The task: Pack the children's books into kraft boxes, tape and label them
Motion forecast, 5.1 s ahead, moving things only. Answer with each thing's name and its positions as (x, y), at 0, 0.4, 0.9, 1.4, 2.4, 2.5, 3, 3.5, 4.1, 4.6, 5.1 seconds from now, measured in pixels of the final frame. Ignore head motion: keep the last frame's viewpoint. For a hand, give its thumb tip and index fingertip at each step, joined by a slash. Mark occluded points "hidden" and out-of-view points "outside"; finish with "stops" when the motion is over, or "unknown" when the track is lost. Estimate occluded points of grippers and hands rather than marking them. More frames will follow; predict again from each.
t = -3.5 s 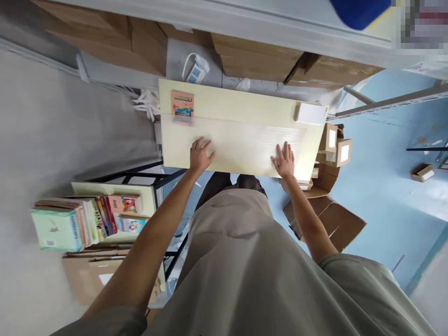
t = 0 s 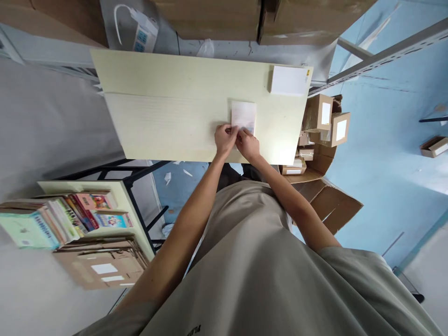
small orange children's book: (244, 121) (243, 129) (242, 126) (239, 119) (220, 126) (220, 129) (216, 130) stops
white foam wrapping sheet: (243, 119) (242, 126) (243, 124) (240, 117) (223, 125) (223, 127) (222, 121) (215, 130) stops
yellow and black utility knife: hidden hidden hidden hidden hidden hidden hidden hidden hidden (165, 54) (226, 128)
left hand: (235, 127)/(234, 129) (232, 127)/(231, 128) (232, 127)/(234, 125) (252, 141)/(246, 126) (227, 142)/(235, 148) (228, 142)/(234, 150) (210, 141)/(213, 122) (195, 112)/(191, 76) unknown
right hand: (235, 137)/(234, 140) (252, 119)/(255, 120) (248, 115)/(254, 120) (240, 116)/(242, 116) (220, 103)/(229, 105) (224, 101)/(229, 103) (218, 144)/(218, 126) (202, 121)/(200, 88) unknown

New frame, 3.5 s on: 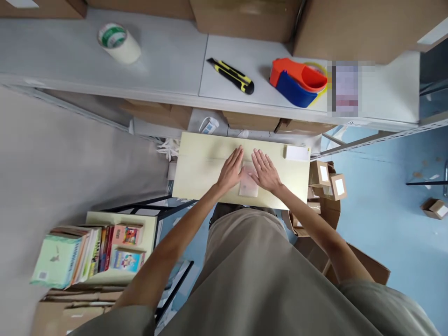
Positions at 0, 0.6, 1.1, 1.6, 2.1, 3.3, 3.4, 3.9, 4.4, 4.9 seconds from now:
yellow and black utility knife: (232, 76) (230, 72) (244, 140) (255, 177) (245, 169) (237, 208) (239, 204) (241, 112) (229, 70) (235, 73)
left hand: (243, 166)/(245, 148) (226, 92)/(224, 56) (241, 177)/(238, 167) (244, 183)/(242, 170) (239, 178)/(241, 164) (243, 179)/(243, 166) (241, 179)/(242, 165) (236, 173)/(242, 154) (234, 156)/(233, 132) (245, 186)/(244, 177)
right hand: (248, 171)/(248, 154) (227, 72)/(228, 70) (254, 152)/(245, 141) (254, 183)/(255, 174) (243, 174)/(247, 165) (239, 214)/(237, 212) (239, 210)/(239, 206) (240, 124)/(244, 106) (235, 77)/(238, 63) (259, 177)/(262, 173)

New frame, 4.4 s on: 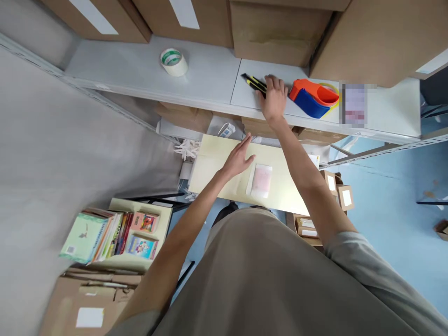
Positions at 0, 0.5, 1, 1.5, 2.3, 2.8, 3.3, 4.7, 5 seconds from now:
small orange children's book: (262, 180) (264, 178) (268, 175) (296, 160) (290, 158) (297, 169) (286, 163) (212, 151) (213, 152)
white foam wrapping sheet: (260, 180) (263, 178) (269, 174) (294, 160) (290, 156) (298, 169) (286, 162) (212, 151) (212, 152)
left hand: (251, 156)/(252, 135) (256, 186)/(255, 178) (266, 183)/(260, 177) (280, 166)/(273, 164) (285, 175)/(284, 163) (284, 166)/(276, 168) (282, 175)/(276, 168) (206, 159)/(207, 153) (198, 169)/(199, 164)
right hand: (260, 90)/(263, 79) (270, 179)/(272, 176) (269, 179)/(267, 179) (303, 164)/(291, 158) (295, 159)/(288, 170) (314, 164)/(296, 169) (284, 164)/(276, 171) (222, 161)/(222, 160) (222, 171)/(224, 170)

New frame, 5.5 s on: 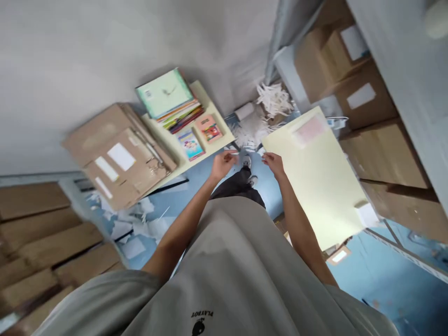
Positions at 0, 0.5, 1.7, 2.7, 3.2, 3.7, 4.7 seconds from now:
kraft cardboard box with white labels: (127, 161) (127, 161) (141, 155) (303, 185) (326, 184) (330, 179) (340, 194)
left hand: (238, 156)/(236, 153) (156, 171)/(157, 170) (104, 143)/(105, 140) (280, 163)/(281, 159) (308, 158)/(310, 157) (313, 162)/(323, 160) (332, 180)/(323, 171)
right hand: (261, 154)/(262, 156) (192, 167)/(192, 168) (161, 185)/(169, 184) (318, 211)/(315, 210) (337, 210)/(331, 210) (339, 197)/(328, 196) (358, 207)/(349, 200)

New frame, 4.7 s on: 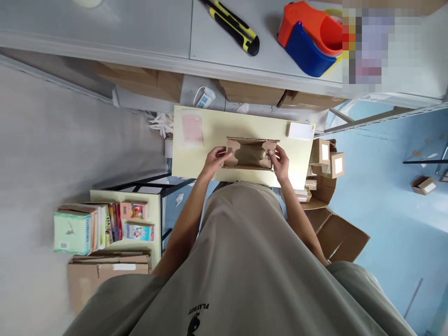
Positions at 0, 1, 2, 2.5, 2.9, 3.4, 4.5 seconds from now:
orange and blue tape dispenser: (314, 39) (314, 39) (314, 39) (314, 39) (314, 39) (314, 39) (244, 146)
left hand: (232, 153)/(227, 149) (234, 166)/(232, 154) (233, 154)/(230, 150) (231, 151)/(229, 149) (230, 152)/(227, 149) (264, 93)/(263, 87) (236, 165)/(236, 159)
right hand: (270, 150)/(270, 144) (270, 161)/(267, 159) (269, 156)/(268, 151) (270, 155)/(268, 150) (270, 155)/(268, 152) (299, 90)/(310, 65) (233, 161)/(245, 149)

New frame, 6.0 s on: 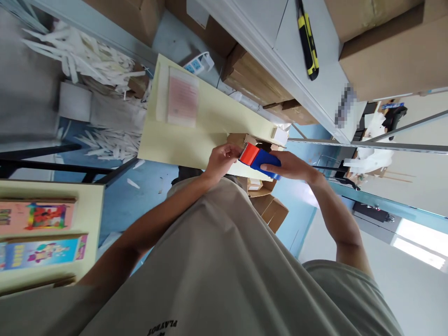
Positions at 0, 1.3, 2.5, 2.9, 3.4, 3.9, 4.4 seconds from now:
kraft cardboard box with white labels: (242, 145) (244, 148) (252, 148) (250, 152) (238, 151) (225, 149) (223, 151)
orange and blue tape dispenser: (260, 161) (275, 156) (271, 159) (279, 161) (270, 157) (268, 157) (299, 165)
left hand: (246, 151)/(239, 154) (233, 145)/(228, 139) (255, 160)/(260, 137) (250, 158)/(254, 143) (252, 157)/(241, 143) (242, 149)/(238, 149) (234, 149)/(234, 149)
right hand: (256, 168)/(264, 167) (267, 159)/(282, 165) (263, 164)/(280, 167) (271, 164)/(285, 168) (264, 163)/(273, 159) (264, 162)/(267, 157) (296, 169)/(302, 169)

